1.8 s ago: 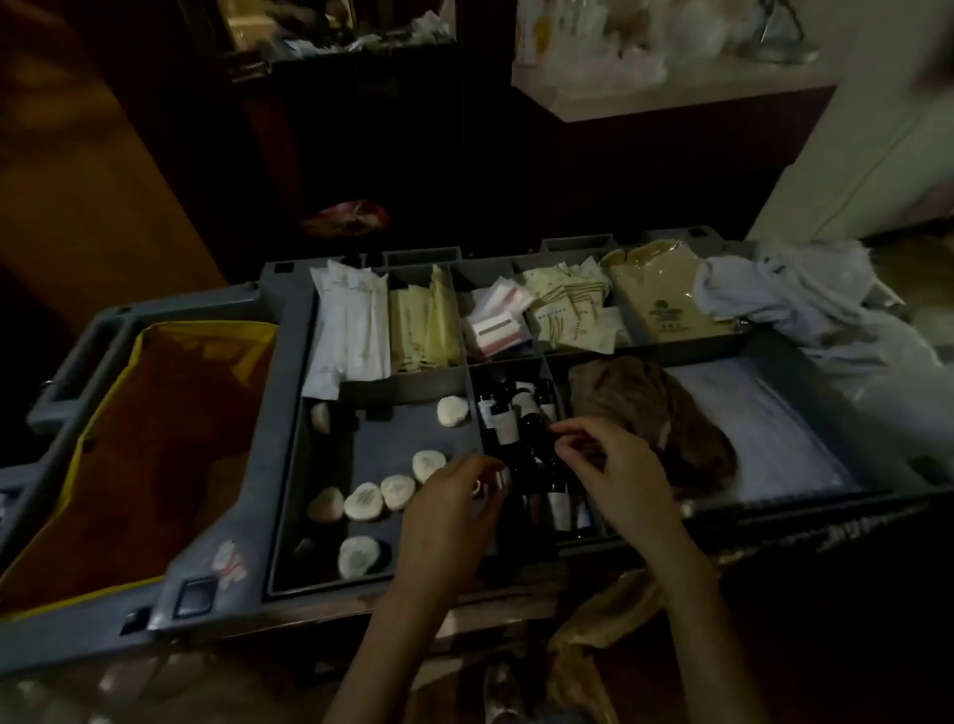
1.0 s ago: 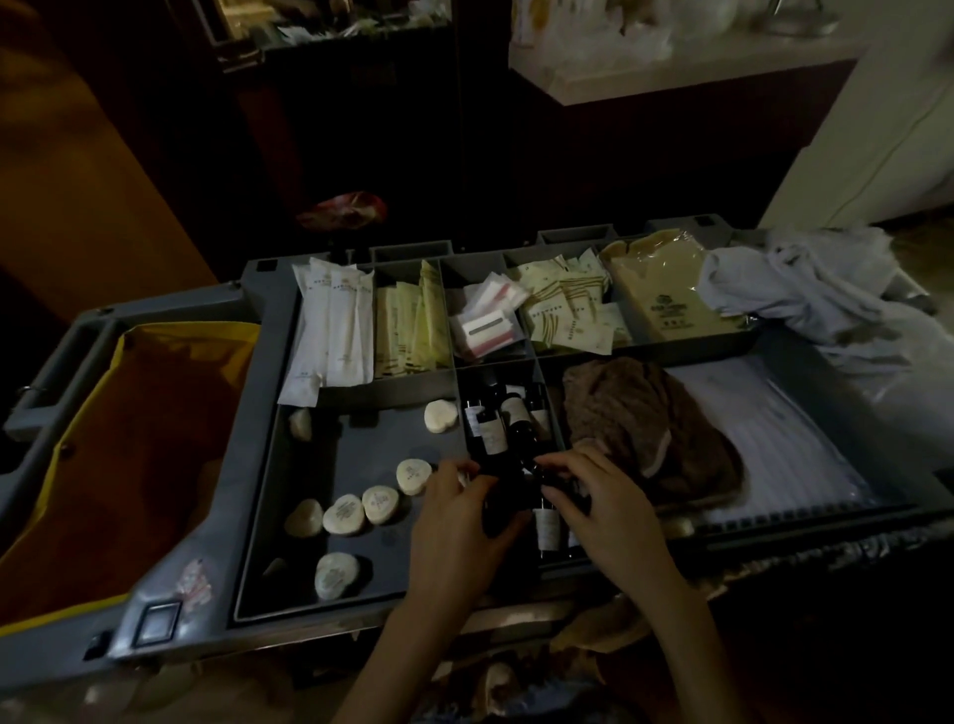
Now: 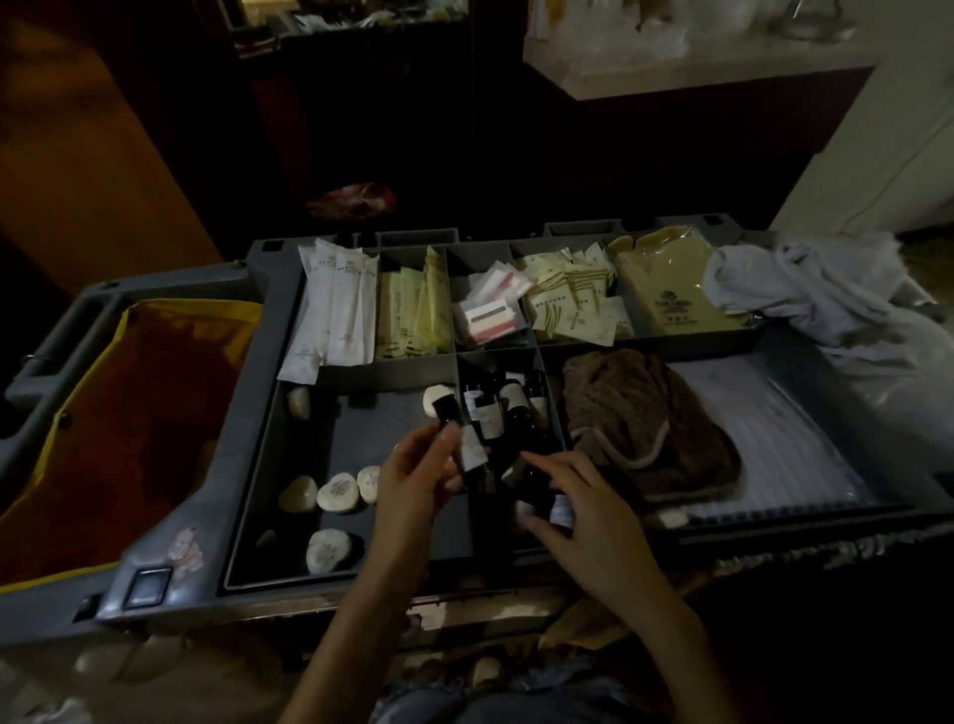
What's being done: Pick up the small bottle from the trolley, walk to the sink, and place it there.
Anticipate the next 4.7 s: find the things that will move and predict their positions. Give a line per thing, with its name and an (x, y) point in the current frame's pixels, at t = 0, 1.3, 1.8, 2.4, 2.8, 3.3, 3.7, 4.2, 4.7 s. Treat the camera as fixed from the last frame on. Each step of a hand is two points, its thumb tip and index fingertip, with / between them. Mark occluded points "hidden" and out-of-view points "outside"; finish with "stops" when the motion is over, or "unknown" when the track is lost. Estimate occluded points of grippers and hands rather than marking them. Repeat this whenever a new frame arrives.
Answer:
small dark bottle with white label: (465, 440) (501, 446) (646, 491) outside hidden hidden hidden hidden hidden
small dark bottle with beige label: (529, 493) (549, 438) (702, 514) outside hidden hidden hidden hidden hidden
left hand: (453, 431)/(464, 428) (499, 450)/(510, 433) (640, 498)/(667, 498) outside unknown
right hand: (516, 508)/(518, 448) (564, 438)/(539, 424) (704, 526)/(693, 491) outside unknown

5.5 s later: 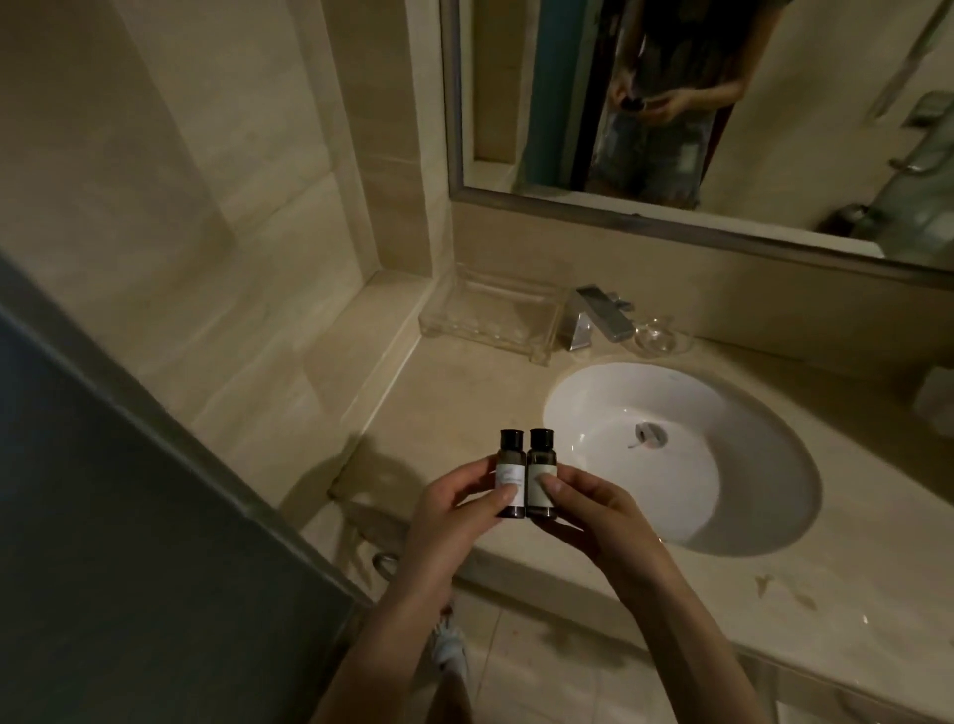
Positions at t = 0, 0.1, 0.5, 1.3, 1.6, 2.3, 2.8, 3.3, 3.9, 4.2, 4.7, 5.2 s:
small dark bottle with white label: (510, 476) (494, 424) (448, 313) (455, 284) (465, 266) (480, 268) (463, 251) (457, 249) stops
small dark bottle with beige label: (541, 476) (518, 416) (461, 297) (461, 262) (472, 263) (433, 269) (428, 266) (427, 271) (421, 269) (423, 275) stops
left hand: (513, 492)/(510, 460) (494, 439)/(493, 411) (450, 316)/(455, 307) (455, 288)/(448, 280) (472, 279)/(470, 280) (438, 280)/(440, 279) (440, 278)/(440, 285) (436, 278)/(437, 297) (428, 282)/(430, 287) (431, 291)/(433, 291) (436, 288)/(438, 288) (430, 286)/(431, 294)
right hand: (544, 483)/(524, 475) (524, 426)/(507, 422) (469, 313)/(460, 317) (467, 276)/(460, 278) (481, 269)/(467, 271) (473, 277)/(495, 273) (453, 253)/(466, 252) (455, 254)/(467, 250) (451, 248)/(460, 249) (449, 257)/(458, 251) stops

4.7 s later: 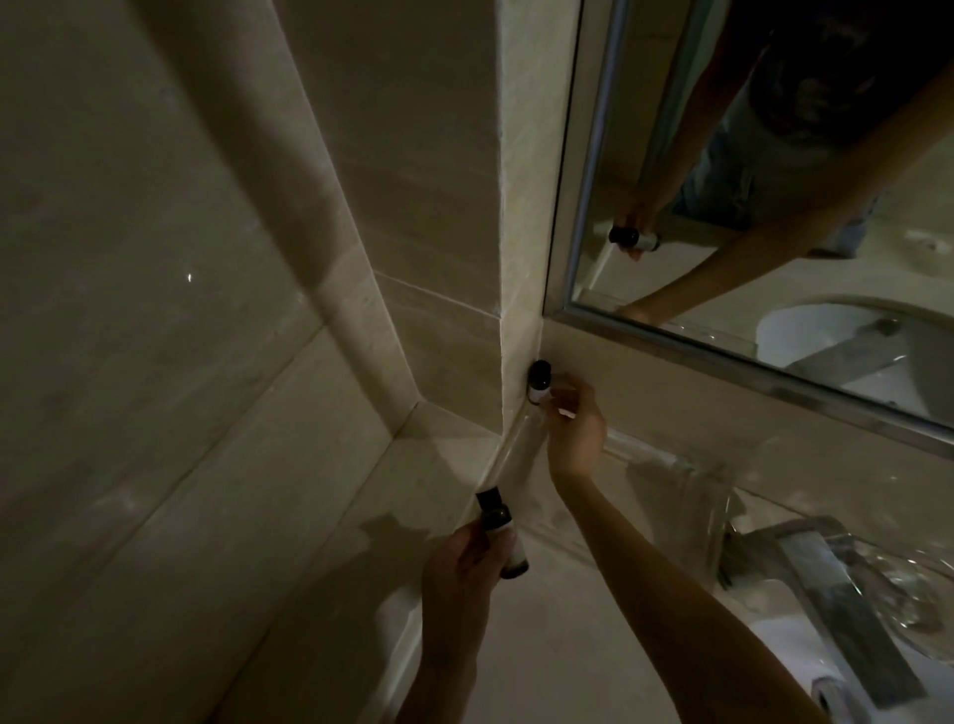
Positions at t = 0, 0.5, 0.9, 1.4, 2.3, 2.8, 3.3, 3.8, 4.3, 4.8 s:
small dark bottle with beige label: (504, 534) (493, 533) (485, 535) (476, 538) (531, 497) (554, 499) (538, 412) (532, 399) stops
left hand: (511, 526)/(514, 536) (500, 523)/(500, 527) (492, 532)/(493, 532) (486, 524)/(483, 538) (531, 496)/(538, 482) (536, 505)/(538, 471) (489, 480)/(488, 459) (484, 504)/(487, 486) (494, 535)/(494, 515) outside
right hand: (545, 397)/(555, 384) (542, 389)/(551, 384) (529, 399)/(542, 385) (546, 391)/(552, 388) (545, 521)/(536, 494) (559, 519)/(549, 500) (529, 423)/(539, 414) (533, 405)/(544, 405) (577, 497)/(585, 491) outside

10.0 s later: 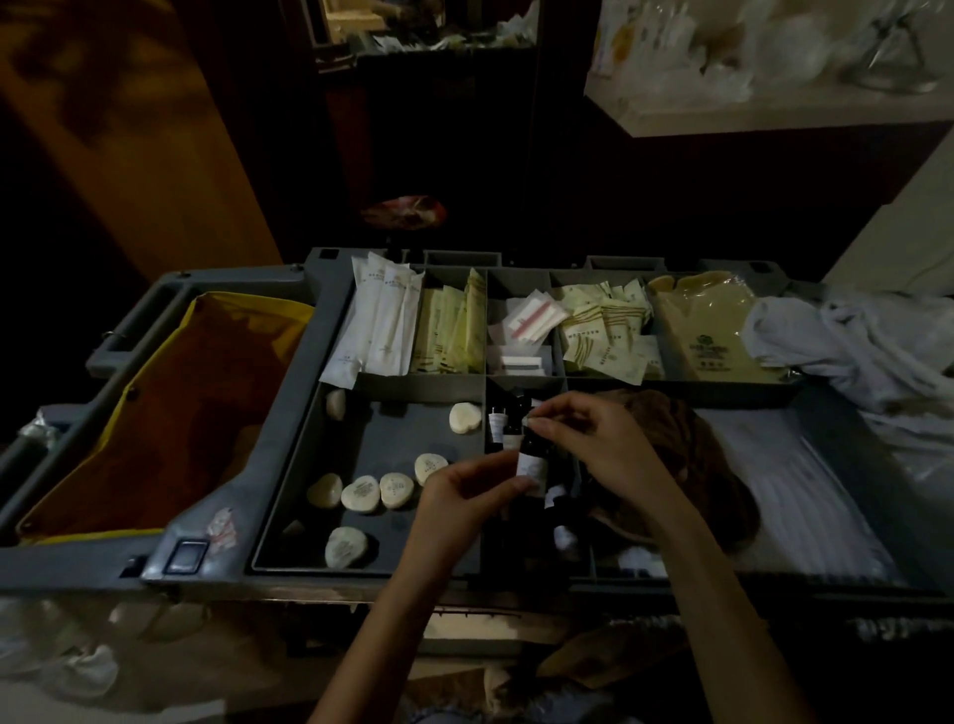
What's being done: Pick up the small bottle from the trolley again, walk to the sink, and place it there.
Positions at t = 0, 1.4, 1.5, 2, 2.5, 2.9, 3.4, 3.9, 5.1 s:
small dark bottle with white label: (532, 460) (464, 455) (466, 455) (472, 457) (517, 406) (568, 416) (699, 686) hidden hidden
small dark bottle with beige label: hidden (526, 462) (534, 459) (563, 480) (559, 385) (609, 413) outside hidden hidden
left hand: (525, 484)/(524, 455) (471, 465)/(474, 454) (472, 465)/(475, 453) (480, 465)/(483, 456) (519, 415)/(523, 403) (572, 421)/(578, 410) outside/(727, 710) unknown
right hand: (530, 423)/(528, 417) (509, 473)/(530, 448) (515, 478)/(535, 453) (540, 488)/(548, 475) (563, 395)/(550, 387) (613, 421)/(600, 410) outside unknown

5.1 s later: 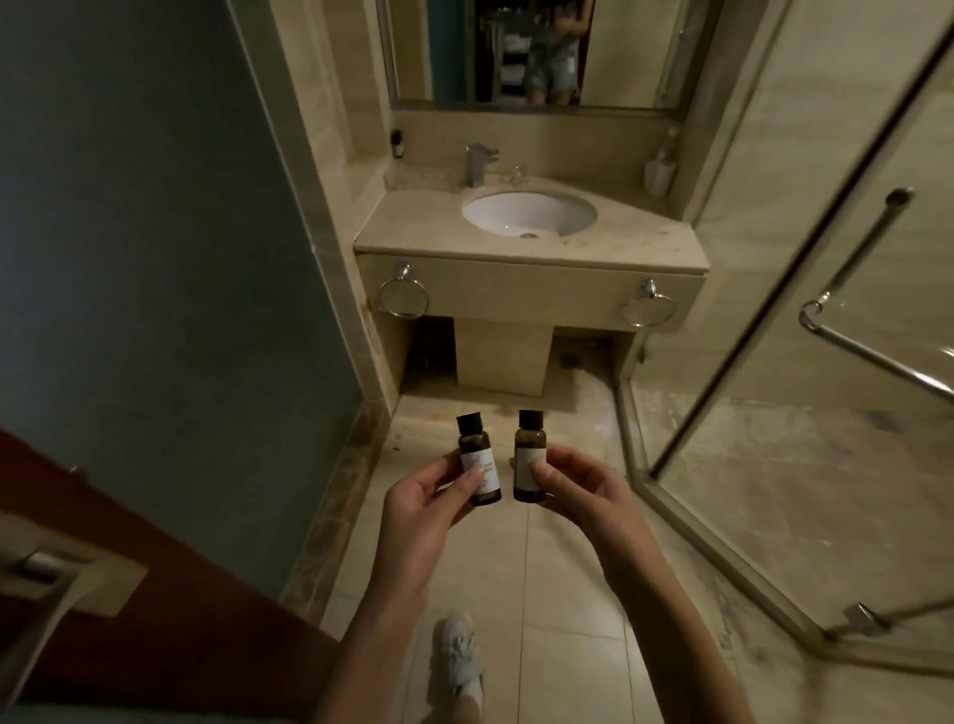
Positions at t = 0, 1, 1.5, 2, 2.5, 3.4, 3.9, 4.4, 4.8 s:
small dark bottle with white label: (479, 460) (453, 213) (470, 163) (439, 142) (410, 140) (411, 159) (409, 140) stops
small dark bottle with beige label: (529, 457) (477, 204) (486, 155) (451, 141) (419, 133) (420, 157) (416, 146) stops
left hand: (484, 475)/(480, 453) (456, 213)/(451, 215) (472, 165)/(468, 163) (439, 143)/(436, 142) (409, 139)/(407, 141) (405, 163)/(410, 159) (409, 163)/(407, 157) (407, 159)/(409, 154) (405, 154)/(404, 155)
right hand: (535, 468)/(524, 450) (479, 207)/(475, 210) (487, 156)/(481, 163) (453, 145)/(449, 146) (419, 134)/(416, 138) (421, 164)/(420, 156) (405, 140)/(406, 135) stops

